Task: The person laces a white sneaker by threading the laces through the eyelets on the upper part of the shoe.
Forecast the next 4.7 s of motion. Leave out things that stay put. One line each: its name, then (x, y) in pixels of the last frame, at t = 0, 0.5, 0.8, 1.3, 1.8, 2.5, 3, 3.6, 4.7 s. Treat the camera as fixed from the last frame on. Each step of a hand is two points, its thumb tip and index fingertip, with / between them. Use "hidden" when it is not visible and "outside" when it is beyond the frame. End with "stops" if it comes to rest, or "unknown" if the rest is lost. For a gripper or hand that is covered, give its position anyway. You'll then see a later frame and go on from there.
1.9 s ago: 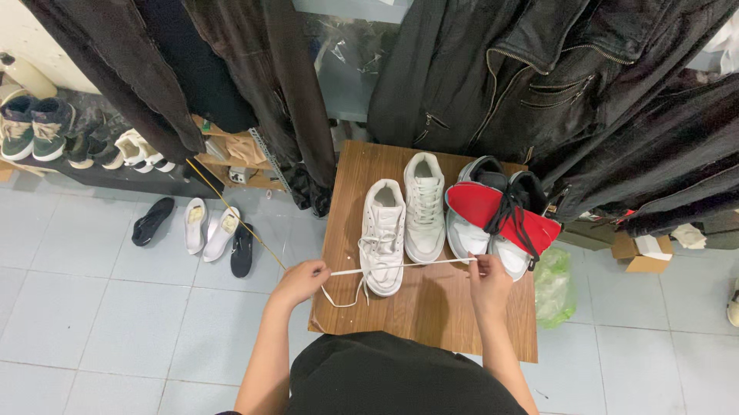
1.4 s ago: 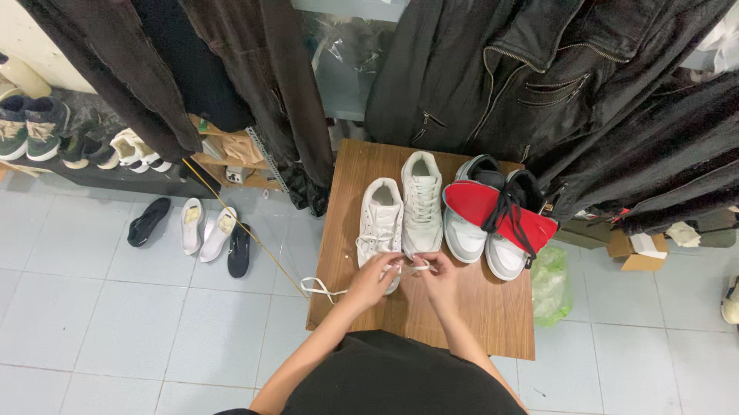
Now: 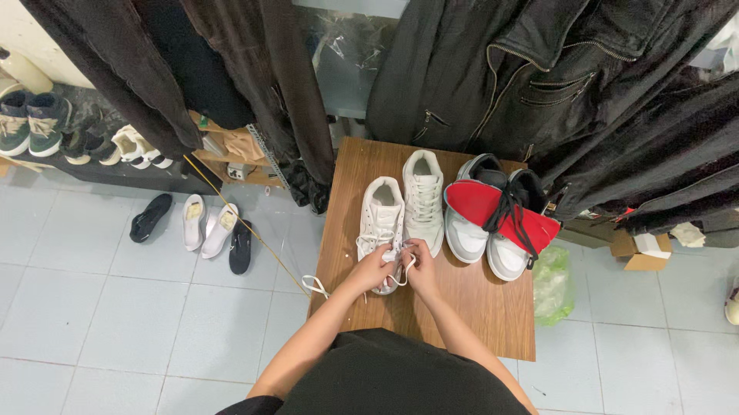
white shoelace: (391, 257) (391, 255) (389, 247) (390, 247) (391, 246) (387, 244) (385, 248) (393, 241) (378, 250)
left hand: (392, 265)/(391, 247) (389, 262)/(392, 247) (388, 256)/(392, 245) (392, 244)/(395, 247) (389, 246)/(391, 247) (382, 236)/(379, 240) (404, 213)/(392, 196) (404, 276)/(387, 236) (348, 242)/(350, 233)
right hand: (403, 253)/(406, 244) (397, 254)/(402, 240) (398, 254)/(393, 230) (399, 253)/(395, 236) (397, 253)/(397, 238) (398, 261)/(398, 245) (396, 245)/(405, 245) (426, 212)/(415, 218) (399, 261)/(402, 256)

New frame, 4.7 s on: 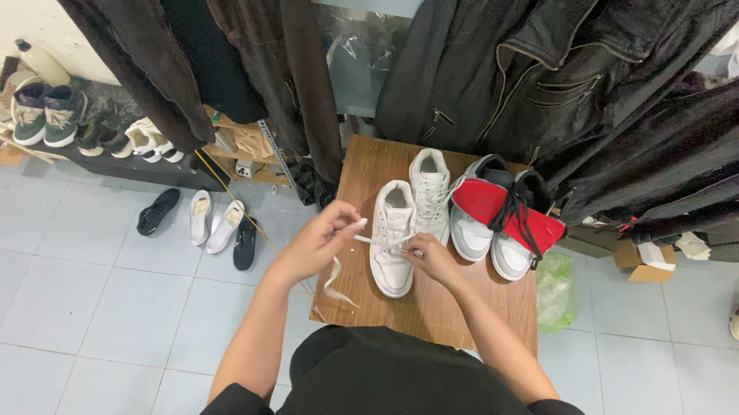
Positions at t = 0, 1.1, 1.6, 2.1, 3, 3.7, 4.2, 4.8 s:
white shoelace: (385, 243) (425, 226) (403, 242) (394, 251) stops
left hand: (357, 231)/(358, 223) (342, 212)/(347, 200) (352, 221)/(355, 212) (369, 247)/(374, 243) (377, 253)/(379, 261) (374, 253)/(372, 257) (376, 255)/(376, 256) (387, 249)/(379, 259)
right hand: (404, 257)/(407, 253) (559, 217)/(577, 219) (506, 268)/(515, 261) (417, 264)/(415, 249) (392, 252)/(391, 242) (390, 245)/(389, 241) (389, 248)/(387, 243) (394, 245)/(390, 244)

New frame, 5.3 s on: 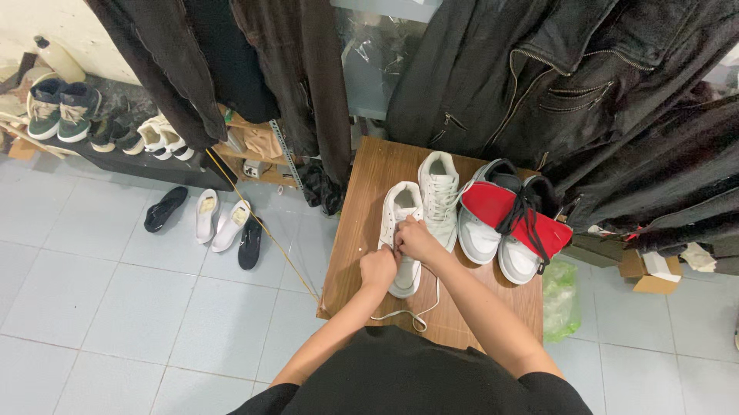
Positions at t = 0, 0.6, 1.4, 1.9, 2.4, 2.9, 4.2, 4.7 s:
white shoelace: (398, 254) (413, 249) (410, 247) (405, 242) (409, 240) (420, 241) (414, 259) (420, 261)
left hand: (397, 251)/(386, 256) (396, 254)/(386, 259) (395, 254)/(385, 259) (400, 219)/(405, 206) (371, 215)/(373, 229) (414, 220)/(423, 219) (427, 220)/(442, 225) (422, 242)/(429, 248)
right hand: (403, 249)/(400, 248) (466, 197)/(455, 199) (454, 174)/(449, 171) (420, 214)/(423, 203) (446, 215)/(441, 217) (506, 205)/(486, 206) (417, 284)/(409, 281) (456, 229)/(439, 225)

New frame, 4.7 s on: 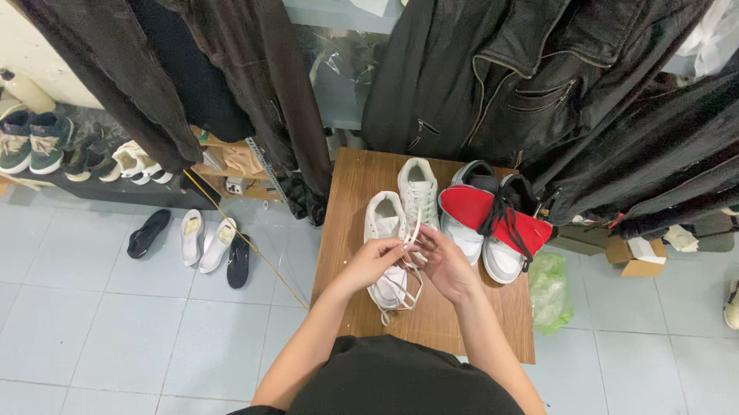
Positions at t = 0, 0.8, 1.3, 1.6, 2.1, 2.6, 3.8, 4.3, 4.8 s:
left hand: (403, 248)/(411, 253) (403, 257)/(406, 246) (396, 245)/(408, 246) (395, 244)/(404, 238) (393, 240)/(400, 229) (399, 250)/(405, 251) (407, 261)/(407, 251) (396, 183)/(396, 177) (406, 183)/(409, 178)
right hand: (435, 232)/(418, 229) (416, 251)/(415, 247) (408, 255)/(410, 252) (409, 261)/(410, 255) (402, 265)/(403, 268) (407, 265)/(408, 265) (416, 253)/(412, 251) (420, 276)/(414, 273) (398, 296)/(399, 300)

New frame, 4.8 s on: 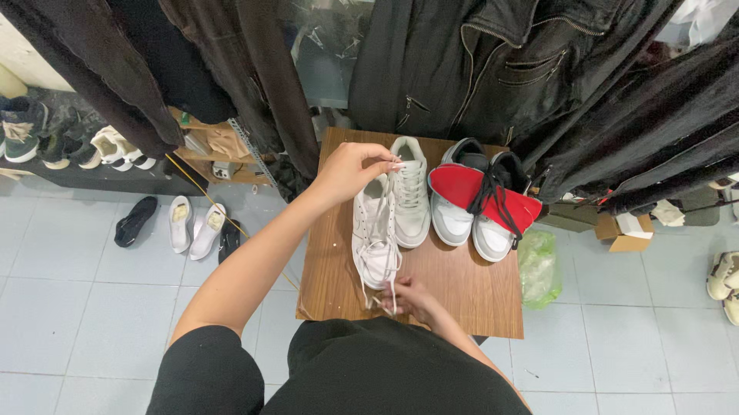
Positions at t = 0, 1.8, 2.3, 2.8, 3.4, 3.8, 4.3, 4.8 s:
white sneaker: (374, 231) (360, 241) stops
white shoelace: (389, 240) hidden (369, 209) (368, 224) (370, 217) (372, 224) stops
right hand: (390, 281)/(390, 285) (378, 283)/(388, 290) (379, 260)/(379, 254) (379, 261)/(378, 256) (380, 266)/(378, 253) (382, 265)/(380, 255) (383, 260)/(386, 251) (388, 259)/(388, 253)

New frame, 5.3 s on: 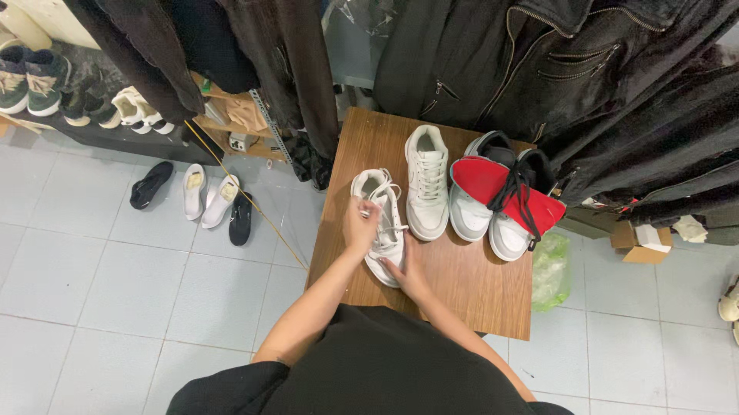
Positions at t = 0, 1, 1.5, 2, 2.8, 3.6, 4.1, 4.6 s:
white shoelace: (387, 213) (390, 168) (379, 202) (381, 204) (379, 237) (390, 239) stops
left hand: (380, 207)/(367, 208) (361, 62)/(359, 67) (337, 191)/(320, 155) (364, 208)/(368, 211) (222, 184)/(229, 196) (370, 236)/(364, 217) (377, 231)/(377, 237) (368, 232)/(365, 228)
right hand: (384, 261)/(406, 231) (400, 221)/(402, 212) (421, 203)/(419, 203) (426, 214)/(415, 202) (533, 186)/(529, 202) (397, 249)/(411, 238) (404, 243)/(406, 246) (405, 241)/(408, 241)

